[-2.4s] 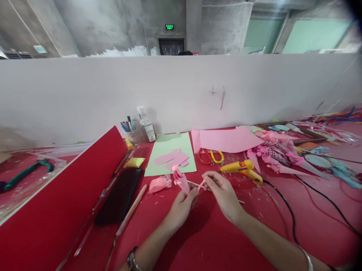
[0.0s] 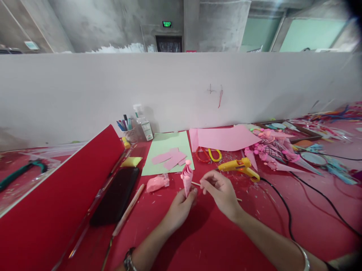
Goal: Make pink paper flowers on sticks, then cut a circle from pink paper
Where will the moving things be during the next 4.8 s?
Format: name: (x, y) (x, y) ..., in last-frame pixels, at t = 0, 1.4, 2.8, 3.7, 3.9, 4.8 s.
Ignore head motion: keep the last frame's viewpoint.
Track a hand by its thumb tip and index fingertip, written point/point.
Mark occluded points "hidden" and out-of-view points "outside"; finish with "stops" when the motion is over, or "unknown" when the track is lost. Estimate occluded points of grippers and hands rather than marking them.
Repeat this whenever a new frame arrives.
pink paper cone flower: (187, 178) (195, 181) (198, 185) (193, 182) (195, 183) (196, 186)
left hand: (199, 188)/(197, 199) (205, 196)/(199, 210) (206, 201)/(199, 213) (205, 196)/(199, 208) (206, 197)/(200, 209) (208, 201)/(203, 214)
right hand: (202, 181)/(202, 183) (204, 182)/(202, 180) (203, 186)/(194, 173) (201, 183)/(201, 182) (203, 180)/(203, 180) (201, 182)/(203, 175)

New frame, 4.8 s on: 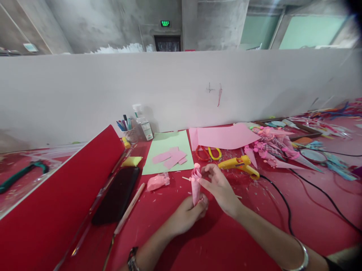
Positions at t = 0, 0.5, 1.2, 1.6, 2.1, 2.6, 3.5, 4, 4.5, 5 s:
pink paper cone flower: (196, 184) (196, 185) (198, 184) (198, 184) (206, 166) (188, 181) (194, 176) (195, 183) (193, 176) (180, 170)
left hand: (208, 198)/(203, 211) (208, 200)/(202, 212) (207, 199)/(201, 214) (207, 202)/(199, 212) (183, 177)/(186, 189) (193, 186)/(188, 180) (181, 177)/(184, 177) (196, 191)/(196, 182) (193, 184)/(195, 191) (185, 181)/(190, 183)
right hand: (200, 179)/(203, 173) (199, 178)/(192, 174) (201, 181)/(191, 175) (197, 188)/(188, 178) (203, 174)/(200, 179) (192, 190)/(188, 185) (195, 186)/(191, 176) (196, 188)/(190, 179) (196, 184)/(193, 178) (190, 199)/(185, 192)

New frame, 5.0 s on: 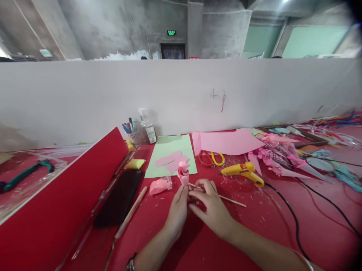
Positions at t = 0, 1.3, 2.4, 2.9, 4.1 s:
pink paper cone flower: (184, 175) (186, 175) (201, 182) (207, 189) (198, 197)
left hand: (189, 186)/(193, 188) (194, 186)/(192, 202) (204, 196)/(203, 212) (210, 205)/(210, 222) (204, 208)/(201, 221)
right hand: (193, 205)/(188, 197) (199, 187)/(201, 190) (208, 184)/(203, 184) (207, 195)/(199, 190) (206, 199)/(199, 198)

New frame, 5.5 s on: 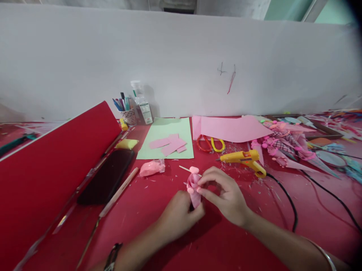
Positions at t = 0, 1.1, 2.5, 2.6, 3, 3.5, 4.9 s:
pink paper cone flower: (195, 188) (193, 188) (175, 174) (174, 174) (173, 174) (176, 169) (183, 165)
left hand: (198, 204)/(192, 209) (201, 207)/(195, 211) (192, 179)/(199, 185) (193, 179)/(198, 187) (189, 178)/(193, 190) (189, 179)/(190, 195) (193, 181)/(194, 191)
right hand: (200, 189)/(199, 187) (202, 187)/(202, 186) (191, 203)/(190, 194) (191, 202)/(188, 194) (193, 196)/(189, 195) (190, 209)/(189, 212) (198, 185)/(195, 181)

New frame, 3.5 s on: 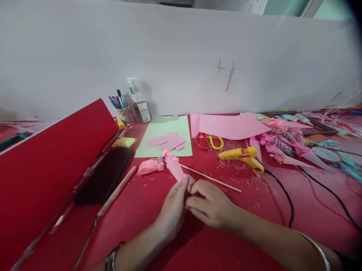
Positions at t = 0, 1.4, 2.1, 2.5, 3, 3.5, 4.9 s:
pink paper cone flower: (174, 167) (182, 162) (191, 164) (194, 164) (195, 163) (202, 171) (206, 167)
small pink clay piece: hidden (195, 180) (194, 182) (202, 173) (203, 174) hidden hidden
left hand: (187, 176)/(189, 192) (192, 178)/(193, 189) (196, 184)/(201, 189) (195, 183)/(196, 194) (195, 183)/(197, 195) (201, 198)/(199, 211) (192, 178)/(190, 188)
right hand: (189, 206)/(188, 209) (197, 182)/(194, 178) (199, 183)/(196, 182) (204, 171)/(198, 169) (203, 171)/(202, 166) (203, 177)/(200, 169) (207, 173)/(203, 163)

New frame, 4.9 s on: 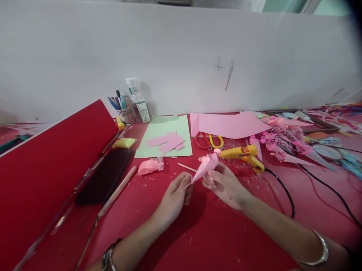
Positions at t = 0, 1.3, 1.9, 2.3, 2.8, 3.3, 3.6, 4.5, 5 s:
pink paper cone flower: (205, 166) (202, 171) (200, 173) (199, 179) (194, 176) (190, 171) (191, 171) (192, 172) (194, 172)
left hand: (192, 178)/(189, 188) (182, 169)/(181, 180) (190, 176)/(194, 182) (200, 187)/(201, 190) (195, 182)/(203, 181) (192, 177)/(197, 179) (192, 175)/(198, 175) (193, 177)/(200, 176) (195, 179)/(199, 185)
right hand: (207, 172)/(202, 163) (205, 177)/(202, 171) (200, 182)/(196, 170) (202, 189)/(196, 175) (205, 173)/(199, 160) (204, 168)/(200, 171) (205, 167)/(199, 164) (205, 167)/(200, 162) (207, 166)/(203, 162)

